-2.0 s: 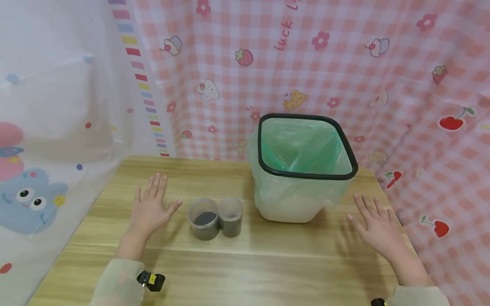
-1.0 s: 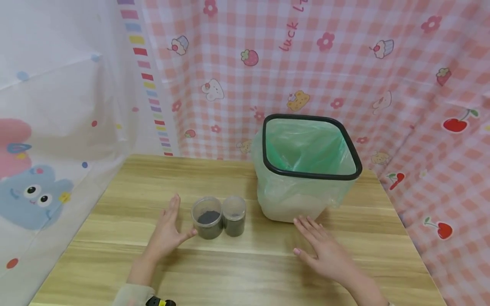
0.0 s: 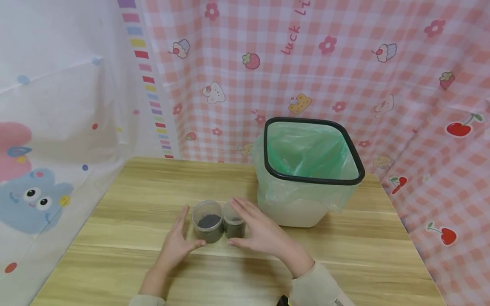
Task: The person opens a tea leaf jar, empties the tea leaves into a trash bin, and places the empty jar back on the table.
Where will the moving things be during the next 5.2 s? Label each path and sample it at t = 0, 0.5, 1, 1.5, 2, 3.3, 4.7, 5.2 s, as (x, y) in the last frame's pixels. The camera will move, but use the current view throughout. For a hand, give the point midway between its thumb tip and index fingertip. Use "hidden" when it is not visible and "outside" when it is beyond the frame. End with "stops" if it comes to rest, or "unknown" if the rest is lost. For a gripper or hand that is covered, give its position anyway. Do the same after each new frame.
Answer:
wide clear plastic tea jar: (208, 225) (206, 225) (203, 225) (199, 225) (194, 224) (218, 227) (241, 240) (240, 245)
round clear plastic jar lid: (207, 214) (207, 214) (203, 214) (201, 215) (196, 213) (230, 216) (252, 232) (254, 236)
left hand: (198, 220) (202, 222) (206, 222) (205, 221) (199, 220) (224, 221) (253, 234) (249, 237)
right hand: (229, 217) (209, 210) (204, 213) (203, 214) (195, 211) (222, 207) (248, 218) (241, 228)

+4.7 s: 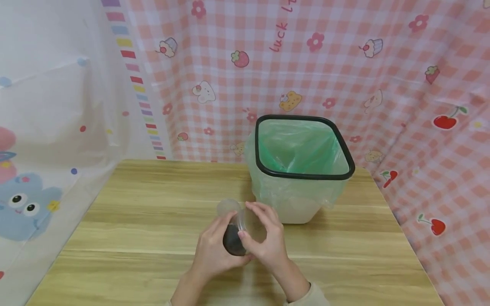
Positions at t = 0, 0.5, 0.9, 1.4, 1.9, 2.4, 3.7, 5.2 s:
wide clear plastic tea jar: (234, 239) (232, 244) (231, 231) (231, 232) (227, 244) (230, 251) (229, 244) (235, 240)
round clear plastic jar lid: (244, 230) (246, 235) (242, 221) (243, 223) (242, 237) (243, 244) (244, 236) (246, 230)
left hand: (245, 232) (241, 235) (234, 225) (234, 227) (233, 238) (234, 241) (234, 237) (238, 234)
right hand: (239, 216) (233, 226) (245, 214) (243, 218) (242, 229) (246, 234) (247, 228) (247, 218)

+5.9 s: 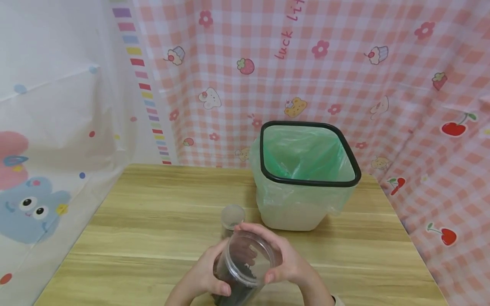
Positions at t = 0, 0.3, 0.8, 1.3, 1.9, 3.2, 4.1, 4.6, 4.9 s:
wide clear plastic tea jar: (242, 272) (245, 261) (238, 239) (241, 242) (243, 263) (240, 240) (243, 260) (240, 237) (240, 242)
round clear plastic jar lid: (251, 257) (253, 247) (248, 231) (251, 234) (255, 248) (252, 233) (256, 247) (250, 230) (253, 234)
left hand: (239, 254) (245, 247) (240, 233) (243, 238) (244, 248) (241, 237) (246, 247) (241, 235) (242, 238)
right hand: (252, 242) (272, 219) (258, 220) (252, 223) (255, 236) (253, 223) (260, 234) (260, 223) (254, 225)

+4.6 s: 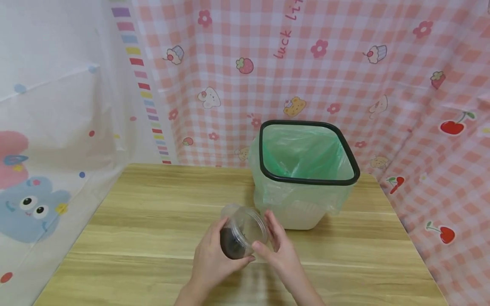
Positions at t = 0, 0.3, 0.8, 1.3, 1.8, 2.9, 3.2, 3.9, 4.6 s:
wide clear plastic tea jar: (240, 236) (239, 241) (239, 253) (239, 252) (234, 241) (233, 252) (227, 251) (214, 249) (214, 250)
round clear plastic jar lid: (250, 229) (251, 233) (253, 245) (249, 242) (245, 232) (250, 241) (255, 241) (259, 245) (258, 259)
left hand: (240, 233) (242, 236) (243, 248) (240, 246) (235, 236) (237, 248) (229, 248) (214, 247) (214, 248)
right hand: (259, 222) (253, 224) (255, 236) (257, 231) (251, 226) (249, 233) (252, 235) (255, 240) (255, 253)

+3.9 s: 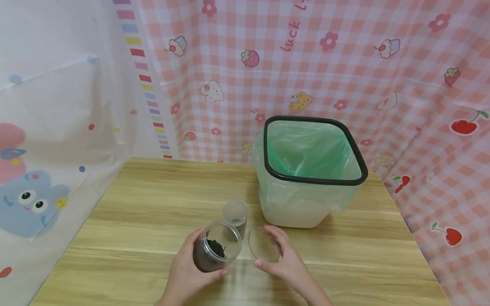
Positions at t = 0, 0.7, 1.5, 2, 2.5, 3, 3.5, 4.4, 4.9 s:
wide clear plastic tea jar: (216, 247) (217, 249) (222, 249) (221, 248) (220, 246) (219, 247) (218, 246) (218, 238) (210, 213)
round clear plastic jar lid: (263, 247) (261, 259) (260, 268) stops
left hand: (216, 246) (217, 246) (221, 246) (220, 246) (219, 245) (220, 245) (216, 244) (217, 236) (212, 212)
right hand: (258, 239) (257, 251) (255, 261) (255, 261) (284, 248) (320, 228) (363, 187) (356, 167) (356, 168)

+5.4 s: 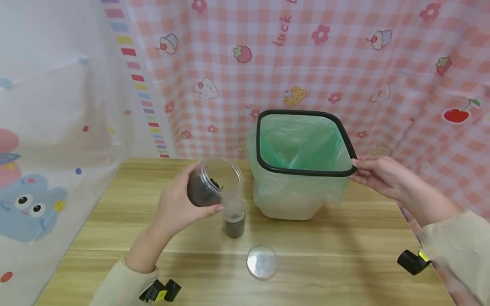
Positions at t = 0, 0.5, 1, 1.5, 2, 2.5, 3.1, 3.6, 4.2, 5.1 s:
wide clear plastic tea jar: (214, 184) (224, 149) (238, 134) (245, 130) (256, 131) (258, 131) (261, 132) (263, 134) (267, 135) (270, 135)
left hand: (211, 182) (223, 151) (236, 137) (247, 131) (256, 133) (256, 132) (257, 132) (261, 135) (262, 136) (266, 136)

